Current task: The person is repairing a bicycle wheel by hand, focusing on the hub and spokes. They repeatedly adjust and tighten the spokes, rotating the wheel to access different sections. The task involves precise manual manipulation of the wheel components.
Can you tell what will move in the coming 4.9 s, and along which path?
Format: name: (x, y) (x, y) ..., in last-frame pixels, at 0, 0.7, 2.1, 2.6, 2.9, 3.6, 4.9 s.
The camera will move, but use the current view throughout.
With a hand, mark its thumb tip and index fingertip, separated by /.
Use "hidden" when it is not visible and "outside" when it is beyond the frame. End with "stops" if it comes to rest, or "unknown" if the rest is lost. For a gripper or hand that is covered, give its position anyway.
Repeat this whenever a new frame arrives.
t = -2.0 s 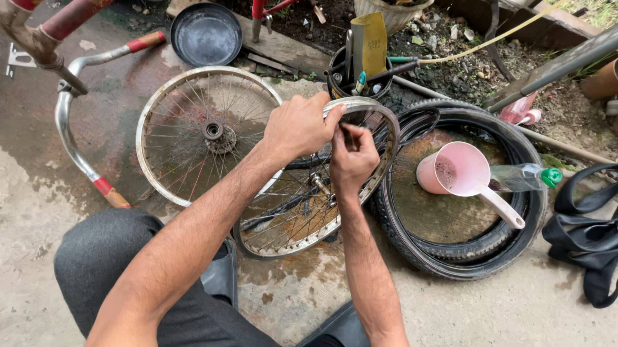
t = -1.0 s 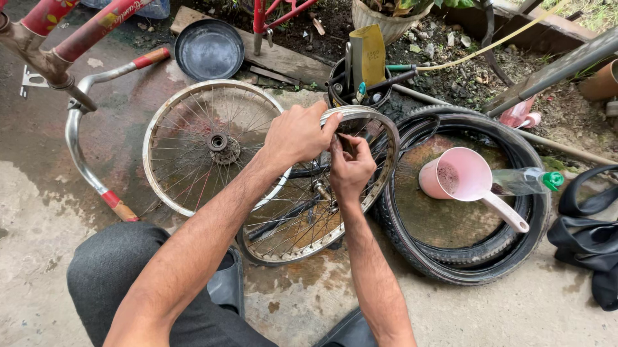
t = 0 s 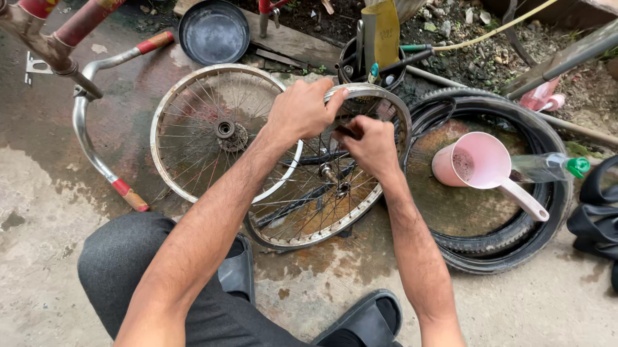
gray-rimmed spoked bicycle wheel: (327, 169) (325, 168) (322, 170) (330, 166) (325, 166) (334, 173) (398, 204)
small dark piece of sandpaper: (348, 131) (344, 138) (351, 113) (352, 119) (342, 125) (377, 159) (435, 184)
left hand: (346, 94)/(331, 98) (339, 91)/(328, 88) (339, 94)/(324, 97) (336, 98)/(322, 98) (327, 101)/(308, 101) (348, 115)/(333, 98) (411, 144)/(417, 128)
right hand: (338, 140)/(345, 140) (334, 147)/(333, 147) (342, 110)/(334, 111) (338, 112)/(330, 113) (326, 123)/(321, 125) (365, 162)/(363, 165) (428, 184)/(421, 188)

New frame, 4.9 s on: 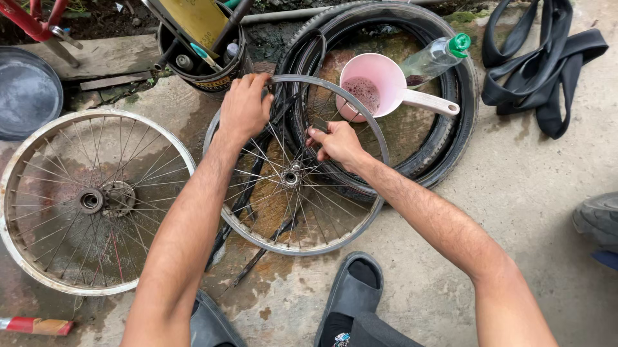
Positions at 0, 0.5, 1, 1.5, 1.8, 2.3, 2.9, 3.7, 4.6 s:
gray-rimmed spoked bicycle wheel: (295, 168) (286, 149) (287, 136) (283, 145) (277, 146) stops
small dark piece of sandpaper: (319, 126) (365, 62) (354, 65) (340, 69) (273, 145) (280, 145) (275, 148) (271, 151) (273, 161)
left hand: (271, 99)/(267, 78) (296, 125)/(291, 117) (292, 139)/(285, 134) (297, 155)/(274, 141) (297, 160)/(262, 145) (300, 163)/(261, 145) stops
right hand: (311, 131)/(309, 137) (366, 71)/(368, 66) (354, 90)/(353, 86) (340, 78)/(337, 71) (280, 145)/(271, 143) (285, 148)/(279, 145) (280, 152)/(272, 147) (279, 150)/(271, 145) (287, 164)/(282, 152)

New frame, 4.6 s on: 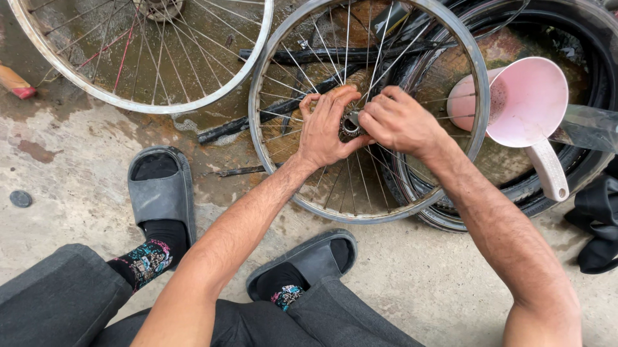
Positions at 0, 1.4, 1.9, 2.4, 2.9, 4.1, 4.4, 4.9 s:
gray-rimmed spoked bicycle wheel: (367, 108) (367, 110) (370, 111) (370, 111) (367, 114) (365, 116) (363, 113) (350, 114)
small dark piece of sandpaper: (355, 119) (422, 100) (420, 101) (402, 116) (397, 120) (388, 130) (421, 126) (373, 121)
left hand: (375, 145)/(356, 93) (376, 130)/(365, 111) (380, 118)/(371, 115) (379, 119)/(369, 119) (378, 119)/(367, 120) (377, 117)/(367, 117) (371, 118)/(362, 118) (360, 123)/(352, 120)
right hand: (366, 134)/(373, 118) (414, 101)/(422, 94) (412, 105)/(422, 97) (392, 108)/(399, 113) (388, 112)/(394, 116) (388, 123)/(393, 124) (413, 115)/(419, 114) (383, 123)/(373, 121)

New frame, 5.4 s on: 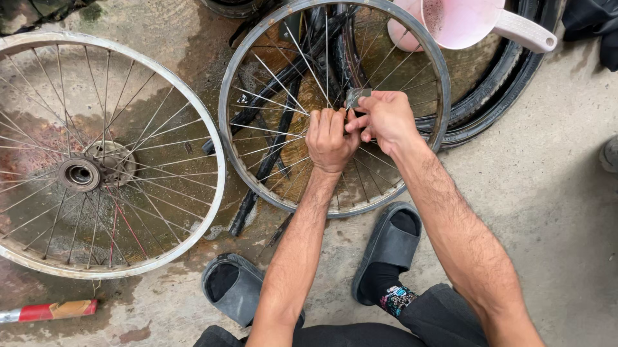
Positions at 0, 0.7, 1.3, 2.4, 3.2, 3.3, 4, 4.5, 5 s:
small dark piece of sandpaper: (356, 98) (360, 100) (366, 98) (362, 106) (362, 103) (358, 109) (369, 82) (364, 84) (360, 98)
right hand: (363, 93)/(354, 98) (365, 97)/(363, 97) (355, 95)/(359, 92) (358, 97)/(361, 98) (359, 97)/(362, 96) (351, 107)/(356, 107) (366, 83)/(370, 81) (355, 93)/(359, 91) (351, 100)/(356, 97)

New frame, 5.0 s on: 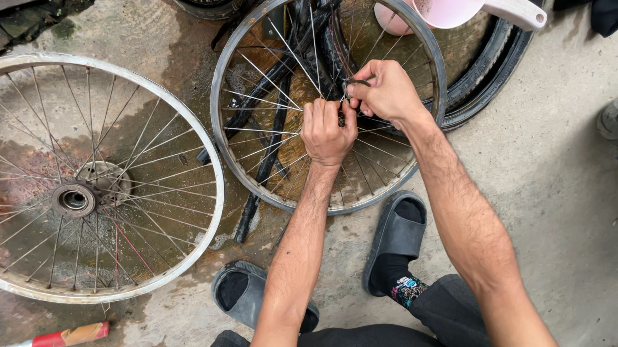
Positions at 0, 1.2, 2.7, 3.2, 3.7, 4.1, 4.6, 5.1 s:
gray-rimmed spoked bicycle wheel: (328, 99) (329, 101) (326, 98) (330, 101) (330, 101) (333, 97) (338, 97) (341, 95)
small dark piece of sandpaper: (356, 84) (341, 73) (358, 84) (353, 69) (358, 82) (350, 82) (344, 51) (370, 19)
left hand: (342, 101)/(336, 107) (345, 103)/(336, 110) (341, 101)/(333, 108) (343, 101)/(335, 108) (346, 98)/(338, 104) (346, 96)/(338, 104) (351, 93)/(342, 104) (356, 94)/(345, 103)
right hand: (348, 87)/(352, 83) (347, 75)/(345, 69) (350, 77)/(349, 77) (350, 72)/(347, 82) (349, 81)/(355, 72) (344, 83)/(347, 78) (351, 61)/(349, 53) (350, 71)/(346, 58)

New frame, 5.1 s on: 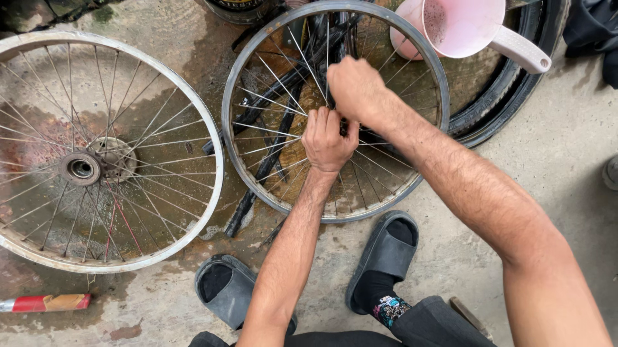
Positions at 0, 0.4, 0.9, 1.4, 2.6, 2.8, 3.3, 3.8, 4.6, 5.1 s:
gray-rimmed spoked bicycle wheel: (335, 112) (339, 112) (347, 109) stops
small dark piece of sandpaper: (370, 47) (395, 23) outside outside (366, 85) (368, 80) (373, 70) (372, 73) (370, 77) (364, 82)
left hand: (350, 113)/(339, 120) (352, 111)/(343, 118) (357, 106)/(348, 104) (366, 96)/(361, 96) (366, 93)/(360, 95) stops
right hand: (349, 92)/(346, 80) (383, 37)/(387, 29) (428, 14)/(430, 9) outside (371, 73)/(368, 75) (369, 69)/(366, 70) (367, 67)/(369, 70) (370, 70)/(369, 72) (369, 73)/(365, 75) (361, 71)/(362, 74)

